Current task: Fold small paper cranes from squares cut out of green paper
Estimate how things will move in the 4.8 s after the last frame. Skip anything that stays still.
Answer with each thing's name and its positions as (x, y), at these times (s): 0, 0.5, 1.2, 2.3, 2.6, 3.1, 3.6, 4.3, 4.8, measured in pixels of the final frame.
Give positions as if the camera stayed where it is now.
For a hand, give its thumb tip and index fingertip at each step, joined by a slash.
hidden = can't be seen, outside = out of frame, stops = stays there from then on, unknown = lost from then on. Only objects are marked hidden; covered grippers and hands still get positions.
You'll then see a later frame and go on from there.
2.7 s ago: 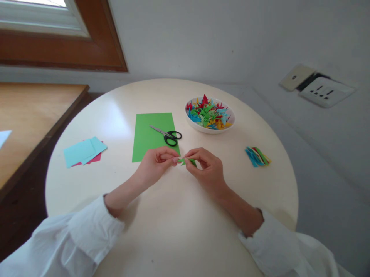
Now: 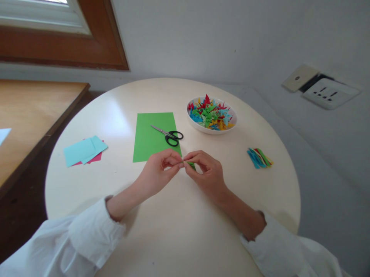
small green paper crane: (190, 164) (185, 160) (178, 155) (175, 159) stops
left hand: (186, 164)/(182, 163) (179, 161)/(175, 164) (178, 160)/(178, 155) (179, 159)/(182, 158) (179, 159)/(182, 160) (177, 161)/(182, 160) (178, 160)/(183, 161) (178, 159)/(181, 160) (176, 157)/(179, 158)
right hand: (185, 164)/(186, 168) (184, 162)/(182, 162) (186, 161)/(184, 160) (183, 163)/(185, 163) (184, 161)/(185, 162) (184, 162)/(185, 164) (183, 162)/(185, 164) (183, 159)/(189, 158) (184, 158)/(185, 155)

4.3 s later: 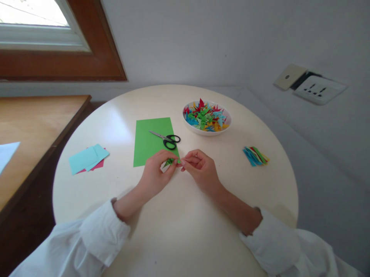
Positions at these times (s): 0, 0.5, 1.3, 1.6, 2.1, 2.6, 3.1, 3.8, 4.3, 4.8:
small green paper crane: (171, 161) (171, 161) (172, 160) (172, 160) (175, 160) (178, 162) (178, 156) (178, 157) (175, 159) (174, 159)
left hand: (175, 161)/(179, 162) (173, 160)/(177, 160) (174, 160)/(178, 160) (175, 161)/(179, 159) (174, 164)/(180, 153) (176, 165)/(185, 155) (181, 160)/(180, 159) (174, 159)/(176, 156) (172, 159)/(176, 161) (172, 158)/(174, 159)
right hand: (179, 161)/(186, 160) (181, 160)/(182, 157) (180, 161)/(184, 159) (179, 162)/(184, 159) (180, 160)/(186, 158) (180, 161)/(185, 157) (183, 159)/(185, 154) (182, 159)/(179, 160) stops

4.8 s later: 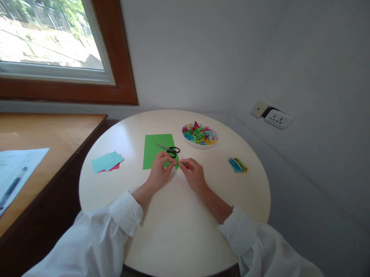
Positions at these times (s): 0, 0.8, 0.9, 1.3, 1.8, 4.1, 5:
right hand: (180, 164)/(178, 164) (176, 169)/(178, 159) (176, 170)/(179, 159) (177, 168)/(178, 161) (181, 166)/(182, 156) (181, 165)/(180, 163) (183, 162)/(184, 161)

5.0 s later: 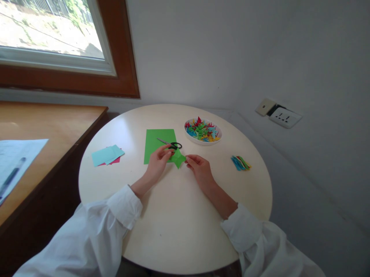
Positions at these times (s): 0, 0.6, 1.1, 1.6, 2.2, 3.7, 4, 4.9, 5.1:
left hand: (173, 152)/(172, 146) (176, 159)/(178, 155) (179, 162)/(178, 152) (179, 161)/(180, 154) (179, 161)/(179, 155) (177, 160)/(179, 160) stops

